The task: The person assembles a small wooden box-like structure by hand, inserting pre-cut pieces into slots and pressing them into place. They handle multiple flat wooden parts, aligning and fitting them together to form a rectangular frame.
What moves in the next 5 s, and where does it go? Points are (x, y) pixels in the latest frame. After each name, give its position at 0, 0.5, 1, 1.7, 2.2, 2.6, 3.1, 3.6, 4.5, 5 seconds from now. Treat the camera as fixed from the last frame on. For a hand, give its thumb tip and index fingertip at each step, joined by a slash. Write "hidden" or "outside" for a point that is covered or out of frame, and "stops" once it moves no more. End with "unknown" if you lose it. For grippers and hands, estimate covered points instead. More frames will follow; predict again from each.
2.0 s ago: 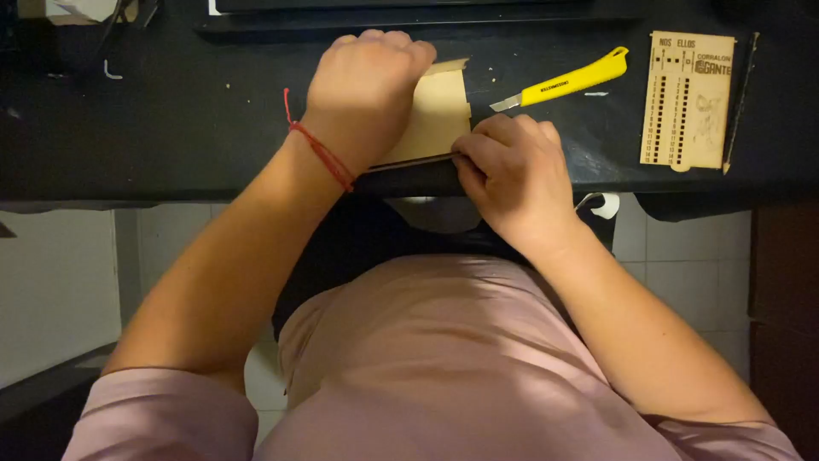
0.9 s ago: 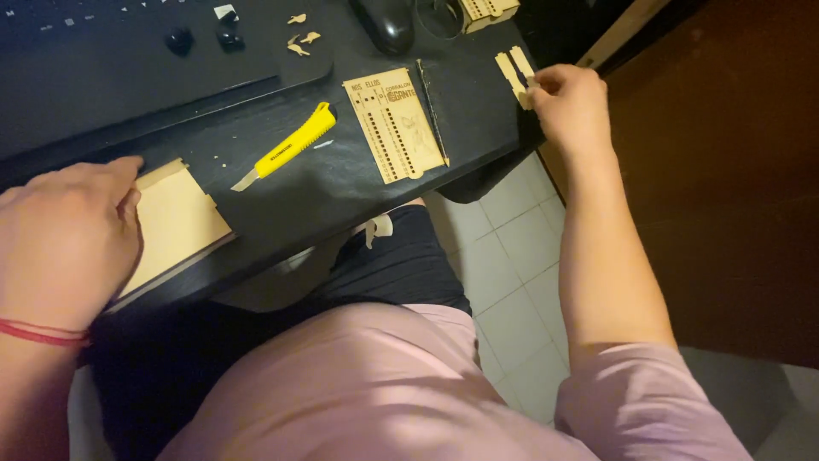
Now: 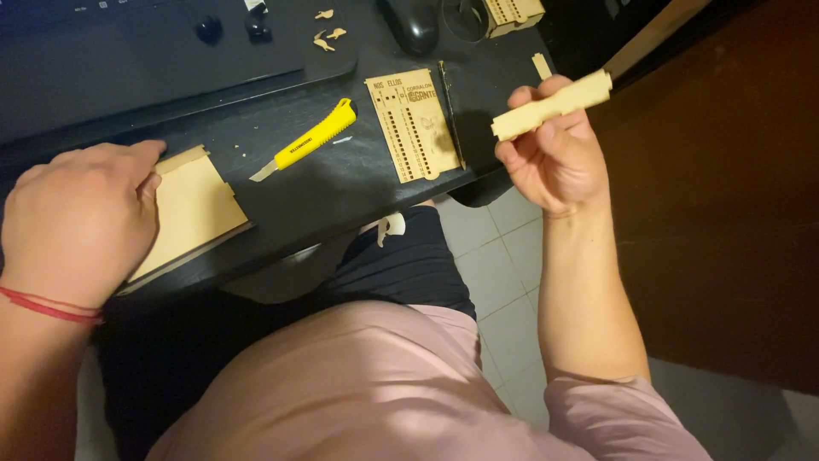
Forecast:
shallow wooden box frame: (177, 218) (177, 216) (189, 201) (166, 207) (201, 201) (198, 200) (202, 199) (207, 197) (214, 190) (217, 193)
short notched wooden strip: (552, 105) (540, 129) (355, 160) (245, 159) (238, 176) (235, 174) (232, 177) (238, 176) (222, 176) (229, 176)
left hand: (149, 184)/(160, 152) (137, 183)/(140, 185) (164, 174)/(172, 148) (169, 207)/(158, 209) (205, 187)/(181, 160) (183, 163)/(179, 166) (182, 164)/(182, 153) (189, 166)/(183, 161) (189, 148)/(190, 163) (173, 160)/(183, 161)
right hand: (541, 130)/(544, 89) (522, 148)/(533, 117) (349, 166)/(349, 158) (255, 157)/(242, 153) (238, 179)/(227, 146) (234, 178)/(226, 142) (238, 180)/(235, 171) (234, 177)/(239, 173) (230, 178)/(228, 172) (235, 178)/(236, 171)

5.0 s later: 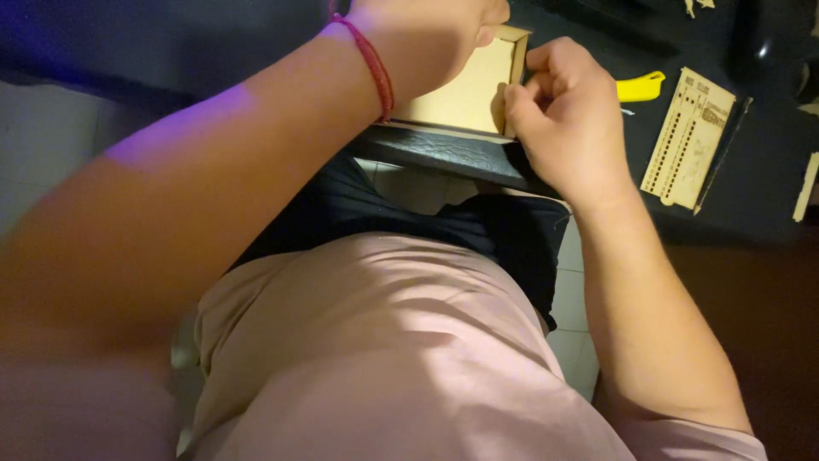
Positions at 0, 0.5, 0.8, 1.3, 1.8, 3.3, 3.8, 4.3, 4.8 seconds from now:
shallow wooden box frame: (454, 85) (458, 90) (485, 88) (478, 88) (476, 93) (609, 278) (657, 417) (553, 457) (515, 423)
short notched wooden strip: (514, 85) (514, 88) (516, 89) (514, 88) (507, 90) (612, 273) (697, 309) (595, 372) (592, 377)
left hand: (444, 24)/(455, 33) (515, 93)/(486, 72) (477, 159)/(527, 39) (477, 166)/(540, 10) (483, 159)/(532, 5) (575, 376)/(672, 128) (658, 407)/(685, 276) (521, 430)/(595, 315) (471, 381)/(543, 329)
right hand: (516, 90)/(528, 85) (508, 87)/(521, 88) (519, 87)/(528, 74) (516, 87)/(524, 86) (516, 101)/(495, 76) (641, 317)/(696, 232) (690, 432)/(787, 278) outside/(620, 388) outside/(622, 397)

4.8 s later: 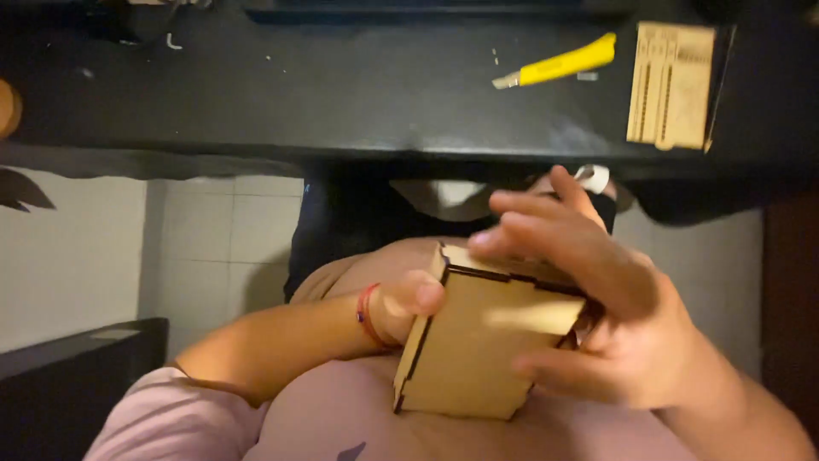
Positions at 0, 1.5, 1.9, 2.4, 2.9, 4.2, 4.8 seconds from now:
shallow wooden box frame: (486, 343) (487, 195) (452, 249) (460, 226) (456, 243) (487, 203) (543, 224)
short notched wooden strip: (514, 271) (521, 203) (483, 168) (458, 148) (472, 160) (445, 108) (469, 145)
left hand: (435, 302)/(510, 265) (490, 305)/(546, 122) (483, 221)/(536, 101) (397, 202)/(516, 106) (429, 176)/(593, 68) (370, 254)/outside (425, 317)/outside
right hand: (515, 358)/(493, 253) (523, 235)/(504, 224) (482, 225)/(494, 164) (522, 238)/(585, 111) (546, 260)/(588, 147) (609, 316)/(636, 152) (515, 298)/(716, 243)

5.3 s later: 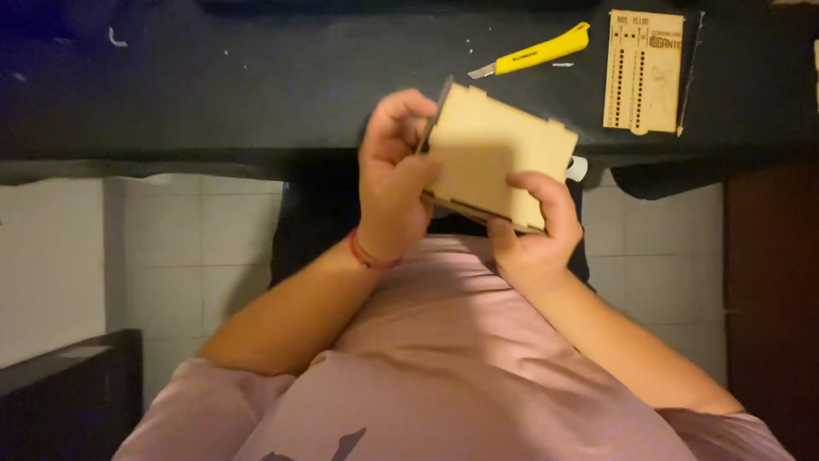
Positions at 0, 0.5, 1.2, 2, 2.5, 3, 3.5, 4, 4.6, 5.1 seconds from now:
shallow wooden box frame: (496, 156) (385, 75) (427, 112) (443, 117) (455, 115) (458, 114) (453, 114) (451, 112) (447, 111) (446, 108)
short notched wooden strip: (433, 132) (392, 52) (434, 92) (458, 98) (461, 95) (463, 91) (460, 91) (455, 88) (453, 87) (447, 82)
left hand: (437, 168)/(427, 116) (380, 88)/(404, 45) (447, 114)/(453, 75) (369, 108)/(378, 80) (434, 119)/(434, 74) (442, 112)/(431, 65) (439, 114)/(430, 71) (436, 109)/(424, 78) (405, 90)/(425, 78) (407, 89)/(424, 75)
right hand: (501, 219)/(519, 183) (419, 126)/outside (455, 101)/(468, 75) (475, 113)/(492, 104) (479, 111)/(494, 100) (480, 112)/(490, 101) (479, 108)/(490, 98) (476, 104)/(483, 94) (476, 104)/(477, 95) (469, 104)/(499, 35)

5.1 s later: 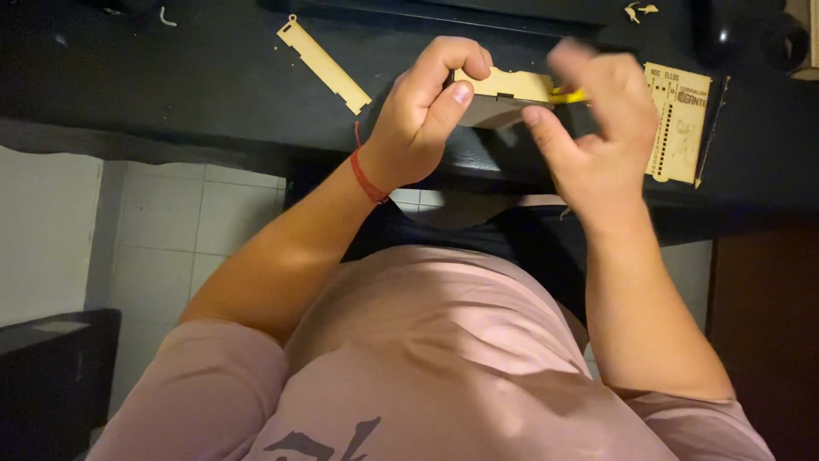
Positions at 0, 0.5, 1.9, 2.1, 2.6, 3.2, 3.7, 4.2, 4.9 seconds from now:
shallow wooden box frame: (499, 110) (498, 105) (502, 98) (500, 99) (499, 97) stops
short notched wooden strip: (505, 85) (515, 79) (522, 69) (520, 68) (519, 65) (522, 48) (522, 49) (509, 40) (514, 49)
left hand: (464, 86)/(481, 73) (480, 96)/(496, 56) (491, 92)/(491, 71) (490, 92)/(490, 74) (493, 90)/(484, 68) (496, 72)/(491, 49) (498, 71)/(493, 46) (499, 71)/(496, 40) (495, 76)/(504, 31)
right hand: (523, 109)/(565, 42) (515, 94)/(513, 57) (522, 92)/(520, 51) (528, 87)/(533, 75) (528, 79)/(530, 76) (526, 65)/(538, 61) (513, 70)/(543, 65) (511, 58)/(512, 50) (503, 68)/(493, 57)

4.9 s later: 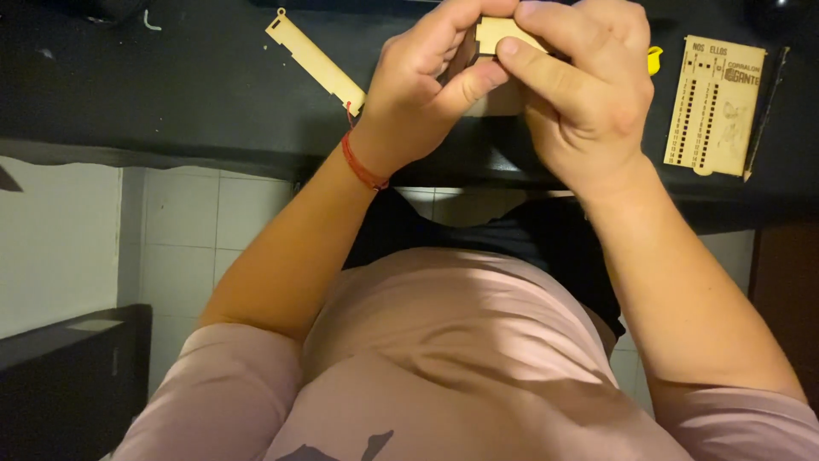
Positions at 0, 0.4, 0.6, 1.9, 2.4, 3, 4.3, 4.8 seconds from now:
shallow wooden box frame: (508, 90) (504, 94) (502, 89) (489, 93) (489, 93) (497, 95) stops
short notched wooden strip: (527, 38) (523, 41) (524, 40) (523, 50) (525, 52) stops
left hand: (506, 69)/(515, 16) (501, 72)/(506, 9) (488, 68)/(495, 8) (471, 57)/(506, 3) (475, 56)/(517, 15) (486, 85)/(510, 19) (495, 82)/(507, 35) (496, 81)/(509, 37)
right hand: (514, 63)/(502, 50) (512, 56)/(505, 53) (519, 46)/(509, 49) (496, 59)/(504, 71) (494, 55)/(506, 71) (501, 57)/(505, 70) (508, 58)/(501, 64) (512, 59)/(501, 63)

